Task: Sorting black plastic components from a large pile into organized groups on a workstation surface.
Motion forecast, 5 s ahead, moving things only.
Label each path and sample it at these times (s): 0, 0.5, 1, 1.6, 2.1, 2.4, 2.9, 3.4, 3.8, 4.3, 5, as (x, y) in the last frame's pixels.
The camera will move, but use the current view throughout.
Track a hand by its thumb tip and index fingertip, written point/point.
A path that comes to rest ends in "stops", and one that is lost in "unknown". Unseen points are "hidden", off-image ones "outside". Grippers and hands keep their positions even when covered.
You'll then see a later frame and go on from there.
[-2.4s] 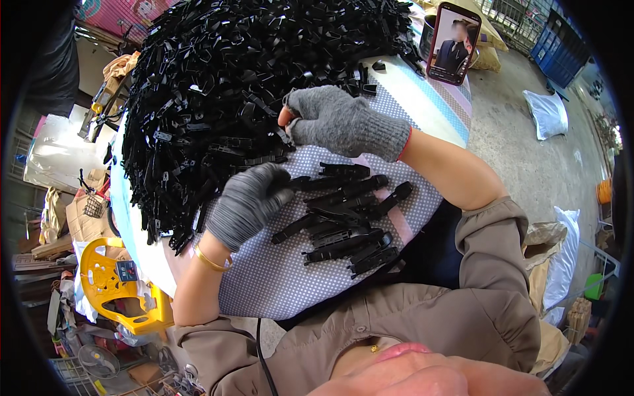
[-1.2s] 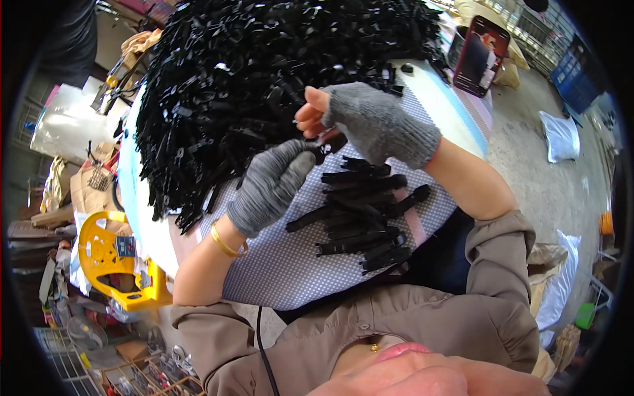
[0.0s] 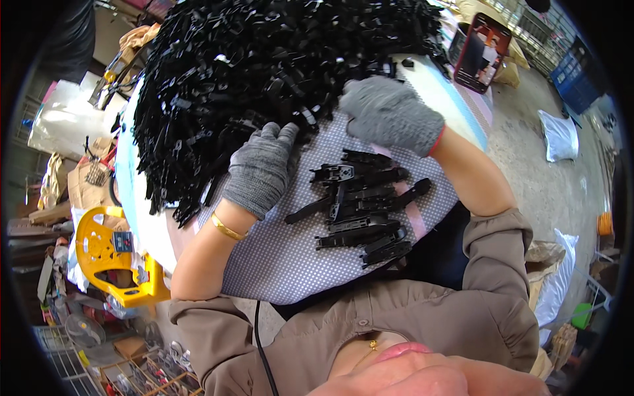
black plastic clip: hidden (275, 152) (315, 130) (312, 125) (319, 130) (329, 140) (327, 175) (324, 212) stops
black plastic clip: hidden hidden hidden hidden hidden hidden hidden hidden (287, 146) (308, 137) (310, 130)
left hand: (294, 154)/(291, 132) (282, 131)/(273, 122) (307, 142)/(305, 134) (302, 145)/(308, 134) (303, 143)/(310, 141) (336, 159)/(337, 150) (357, 199)/(351, 175) (270, 155)/(275, 143) (293, 156)/(289, 137) (308, 157)/(310, 133) (300, 143)/(304, 135)
right hand: (359, 121)/(365, 114) (346, 127)/(340, 116) (320, 102)/(328, 113) (316, 106)/(336, 120) (316, 112)/(331, 126) (301, 96)/(294, 143) (342, 54)/(337, 69) (334, 105)/(325, 86) (319, 110)/(324, 105) (310, 119)/(308, 116) (310, 118)/(333, 130)

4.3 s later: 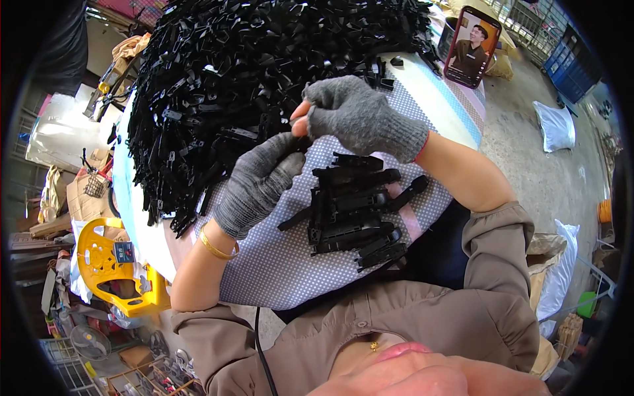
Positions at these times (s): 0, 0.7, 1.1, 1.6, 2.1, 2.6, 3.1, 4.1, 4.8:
black plastic clip: (300, 143) (297, 137) (323, 144) (316, 183) (308, 226) stops
black plastic clip: hidden hidden hidden hidden hidden (284, 138) (290, 168) (307, 130) (309, 136)
left hand: (300, 163)/(301, 138) (291, 149)/(295, 140) (325, 161)/(326, 150) (350, 212)/(341, 174) (288, 129)/(273, 112) (286, 152)/(285, 115) (282, 172)/(284, 163) (293, 149)/(298, 132) (290, 150)/(294, 142)
right hand: (299, 125)/(297, 122) (300, 124)/(324, 135) (280, 113)/(281, 146) (332, 79)/(341, 82) (325, 94)/(322, 74) (332, 95)/(325, 81) (338, 126)/(338, 118) (309, 114)/(314, 119) (314, 130)/(313, 134)

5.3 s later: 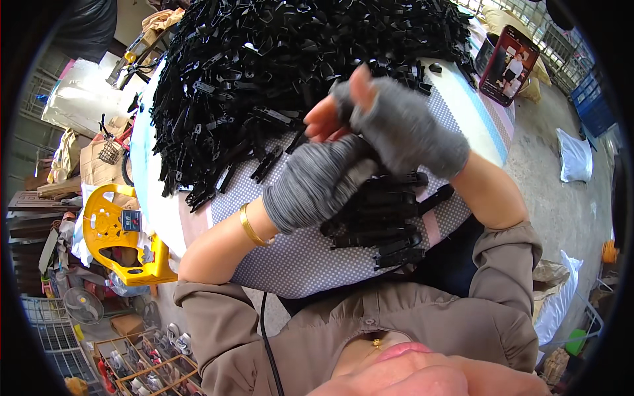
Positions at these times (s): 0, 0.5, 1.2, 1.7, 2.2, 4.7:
black plastic clip: (365, 145) (376, 215) stops
black plastic clip: hidden (305, 131) (335, 130) (336, 123) (361, 139) hidden
left hand: (369, 175)/(372, 153) (314, 143)/(296, 129) (328, 138)/(338, 126) (333, 135)/(336, 125) (350, 145)/(354, 140) (333, 118)/(339, 112)
right hand: (343, 124)/(329, 106) (403, 100)/(408, 92) (352, 87)/(342, 86) (344, 98)/(340, 102) (345, 78)/(332, 115) (353, 93)/(355, 99)

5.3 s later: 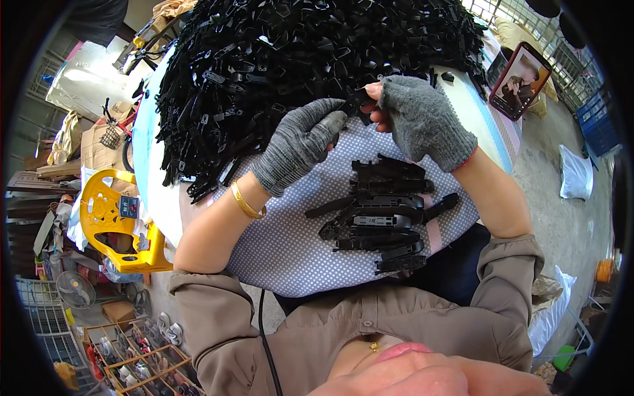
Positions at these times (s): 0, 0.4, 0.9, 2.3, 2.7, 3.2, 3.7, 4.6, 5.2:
black plastic clip: (354, 105) (359, 111) (382, 146) hidden hidden hidden hidden hidden hidden
black plastic clip: hidden hidden hidden (328, 97) (353, 108) (352, 111) (375, 144) hidden hidden
left hand: (340, 118)/(345, 111) (343, 123)/(350, 126) (379, 161)/(376, 154) (333, 106)/(329, 88) (347, 120)/(348, 118) (342, 118)/(345, 123) (382, 161)/(380, 152) (346, 121)/(339, 106) (346, 127)/(347, 109)
right hand: (371, 86)/(363, 96) (371, 88)/(361, 102) (380, 88)/(343, 105) (368, 83)/(359, 79) (366, 83)/(360, 88) (362, 92)/(359, 101) (366, 79)/(338, 122) (415, 94)/(420, 89) (428, 87)/(427, 79)

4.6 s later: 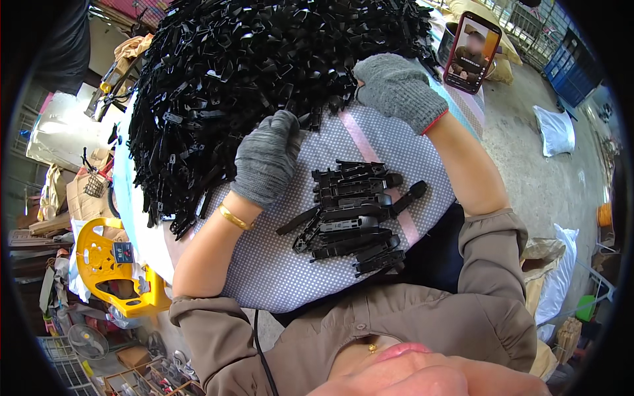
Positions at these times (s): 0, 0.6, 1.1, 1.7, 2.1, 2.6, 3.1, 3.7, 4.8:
black plastic clip: (300, 121) (302, 125) (308, 130) (310, 121) (312, 119) (313, 122) (309, 122) (309, 122) hidden
left hand: (301, 134)/(292, 121) (300, 140)/(300, 122) (305, 147)/(303, 130) (308, 135)/(308, 124) (303, 131)/(305, 120) (302, 139)/(304, 125) (296, 128)/(305, 126) (293, 130)/(304, 127) (356, 213)/(355, 177)
right hand: (366, 92)/(370, 85) (379, 82)/(376, 74) (367, 90)/(367, 81) (313, 99)/(310, 99) (319, 109)/(316, 110) (320, 107)/(324, 120) (311, 107)/(327, 123) (312, 107)/(325, 121) (345, 110)/(334, 100)

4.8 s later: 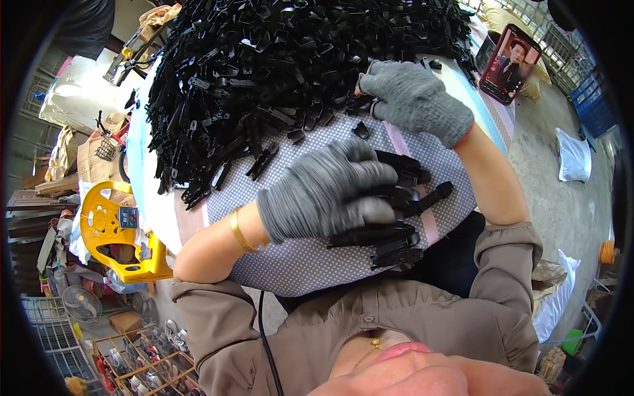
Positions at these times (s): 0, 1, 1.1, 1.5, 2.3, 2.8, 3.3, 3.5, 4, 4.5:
black plastic clip: hidden (339, 115) (338, 115) (342, 101) (338, 107) (342, 112) (365, 126) (364, 138) (341, 162) (341, 162)
left hand: (383, 205)/(387, 168) (335, 129)/(336, 120) (333, 127)/(335, 117) (329, 115)/(336, 105) (329, 115)/(333, 106) (332, 122)/(335, 114) (361, 137)/(366, 123) (372, 145)/(376, 126) (354, 112)/(350, 104) (348, 111)/(338, 96)
right hand: (380, 99)/(369, 87) (352, 123)/(339, 102) (350, 122)/(335, 101) (352, 108)/(337, 92) (350, 95)/(339, 90) (347, 106)/(341, 106) (347, 71)/(326, 108) (355, 68)/(318, 111) (376, 105)/(373, 95) (370, 79)/(364, 77)

